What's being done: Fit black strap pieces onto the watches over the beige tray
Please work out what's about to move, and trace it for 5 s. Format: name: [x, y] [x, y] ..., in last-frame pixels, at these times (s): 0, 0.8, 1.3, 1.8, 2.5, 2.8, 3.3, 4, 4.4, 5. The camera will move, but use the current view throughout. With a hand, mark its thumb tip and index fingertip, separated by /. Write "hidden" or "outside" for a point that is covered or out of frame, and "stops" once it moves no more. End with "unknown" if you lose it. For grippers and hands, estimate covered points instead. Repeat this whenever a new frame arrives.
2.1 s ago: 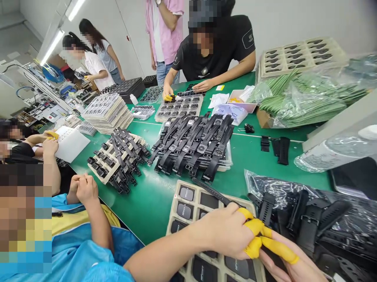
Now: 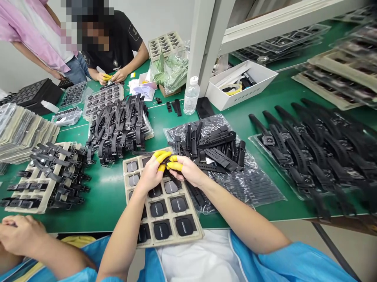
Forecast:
black smartwatch: [166, 161] [167, 161] [173, 164] [177, 163] [163, 155] [155, 159] [160, 155] [157, 158] stops
black smartwatch: [132, 166] [132, 166] [132, 166] [132, 166] hidden hidden hidden hidden [144, 161] [166, 164]
pair of black strap pieces: hidden hidden hidden hidden hidden hidden hidden hidden [207, 142] [176, 173]
left hand: [161, 166]/[171, 153] [165, 166]/[172, 153] [167, 169]/[172, 158] [169, 170]/[172, 159] [135, 162]/[140, 159] [136, 160]/[139, 159] [132, 161]/[132, 158] [129, 167]/[131, 167] [151, 162]/[148, 157] [167, 166]/[169, 155]
right hand: [166, 164]/[170, 167] [168, 161]/[172, 164] [167, 164]/[173, 168] [165, 165]/[174, 171] [168, 163]/[165, 163] [165, 162]/[163, 158] [172, 155]/[170, 153] [199, 156]/[191, 148] [201, 141]/[196, 137] [170, 168]/[173, 170]

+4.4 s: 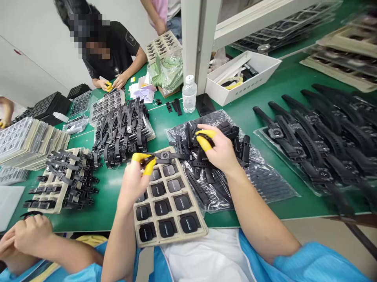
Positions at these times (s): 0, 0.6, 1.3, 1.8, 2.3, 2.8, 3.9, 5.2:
black smartwatch: [145, 162] [168, 163] [170, 164] [171, 167] [174, 170] [172, 168] [173, 169] [163, 160]
pair of black strap pieces: [206, 139] [176, 172] [176, 173] [178, 174] stops
left hand: [152, 163]/[149, 158] [168, 166]/[170, 155] [170, 167]/[174, 155] [169, 172]/[176, 158] [168, 172]/[177, 160] [169, 172]/[177, 160] [173, 175]/[175, 171] [161, 158]/[161, 152]
right hand: [200, 140]/[195, 135] [170, 168]/[174, 170] [173, 170]/[176, 179] [172, 178]/[175, 175] [173, 168]/[183, 181] [170, 169]/[181, 178] [169, 166]/[176, 175] [173, 163]/[176, 167]

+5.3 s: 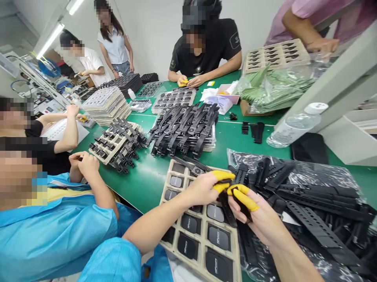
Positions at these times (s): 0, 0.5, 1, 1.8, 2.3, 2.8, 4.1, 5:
black smartwatch: [227, 185] [229, 191] [232, 189] [234, 184] [211, 168] [176, 163] [178, 165] [178, 165]
black smartwatch: hidden hidden hidden hidden [221, 190] [221, 190] [221, 190] [229, 187]
pair of black strap pieces: [237, 203] [238, 206] [238, 205] [240, 199] [223, 176] [187, 167] [192, 168] hidden
pair of black strap pieces: hidden hidden hidden hidden hidden hidden [354, 209] [241, 206]
left hand: [226, 185]/[235, 177] [223, 191]/[235, 184] [223, 192]/[238, 182] [225, 189]/[242, 179] [179, 163]/[184, 162] [167, 160]/[168, 163] [217, 197]/[214, 193] [223, 190]/[238, 183]
right hand: [235, 189]/[233, 197] [232, 193]/[234, 208] [236, 189]/[238, 202] [237, 189]/[236, 191] [255, 187]/[255, 174] [339, 214]/[348, 198] [347, 196]/[341, 197] [235, 191]/[234, 204]

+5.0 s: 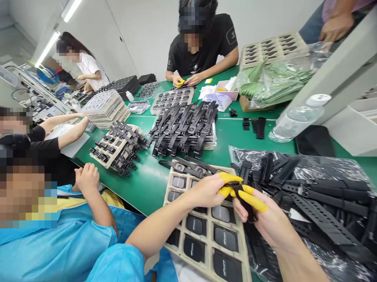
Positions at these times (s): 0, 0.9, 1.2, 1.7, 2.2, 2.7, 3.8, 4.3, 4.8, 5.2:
black smartwatch: [232, 186] [232, 187] [234, 186] [233, 183] [236, 191] [237, 190] [236, 190] [234, 193] stops
left hand: [227, 189]/[242, 181] [224, 190]/[243, 182] [221, 187]/[240, 180] [226, 186]/[242, 180] [223, 191]/[247, 186] [230, 192]/[248, 183] [231, 195]/[244, 187] [230, 199]/[239, 190] [232, 202]/[235, 189] [231, 205]/[232, 192]
right hand: [239, 190]/[239, 203] [238, 191]/[236, 201] [237, 188]/[234, 195] [247, 185]/[245, 200] [237, 193]/[236, 198] [240, 190]/[238, 194] [239, 190]/[238, 196] [234, 190]/[236, 197] [236, 194]/[242, 206] [235, 200]/[242, 210]

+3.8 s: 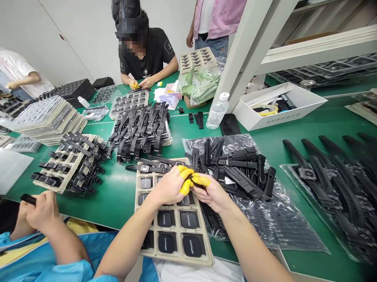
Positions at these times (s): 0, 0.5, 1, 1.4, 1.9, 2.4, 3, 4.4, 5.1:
pair of black strap pieces: [200, 185] [199, 188] [199, 189] [200, 190] [200, 188] [199, 188] [201, 188] [196, 194] [193, 194]
left hand: [187, 183]/[194, 174] [187, 186]/[192, 177] [189, 189]/[190, 177] [190, 192]/[189, 180] [190, 188]/[191, 177] [189, 190]/[188, 180] [192, 186]/[192, 174] [179, 179]/[193, 169] [179, 177]/[192, 168]
right hand: [190, 178]/[192, 183] [187, 179]/[191, 184] [189, 182]/[196, 190] [191, 186]/[197, 193] [191, 180]/[199, 191] [191, 184]/[198, 191] [191, 179]/[197, 189] [186, 180]/[187, 184] [189, 177]/[190, 181]

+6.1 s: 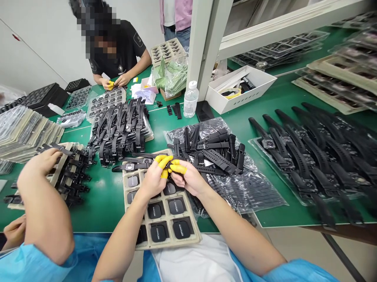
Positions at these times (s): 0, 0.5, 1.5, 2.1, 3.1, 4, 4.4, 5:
black smartwatch: [168, 165] [169, 167] [159, 166] [165, 170] [166, 171] hidden hidden hidden
black smartwatch: hidden hidden [151, 175] [151, 175] [151, 175] [176, 172] [176, 173] [177, 175]
pair of black strap pieces: [176, 179] [175, 180] [170, 168] [177, 171] [180, 173] hidden hidden hidden
pair of black strap pieces: hidden hidden hidden hidden [239, 162] [187, 184] stops
left hand: [164, 169]/[173, 157] [167, 172]/[173, 160] [141, 168]/[145, 165] [149, 168]/[153, 165] [147, 177]/[145, 177] [172, 176]/[182, 167] stops
right hand: [170, 166]/[173, 170] [169, 167]/[171, 171] [180, 169]/[179, 174] [185, 169]/[185, 170] [244, 159]/[245, 158] [180, 174]/[180, 178] [179, 176]/[180, 180] [179, 178]/[181, 183]

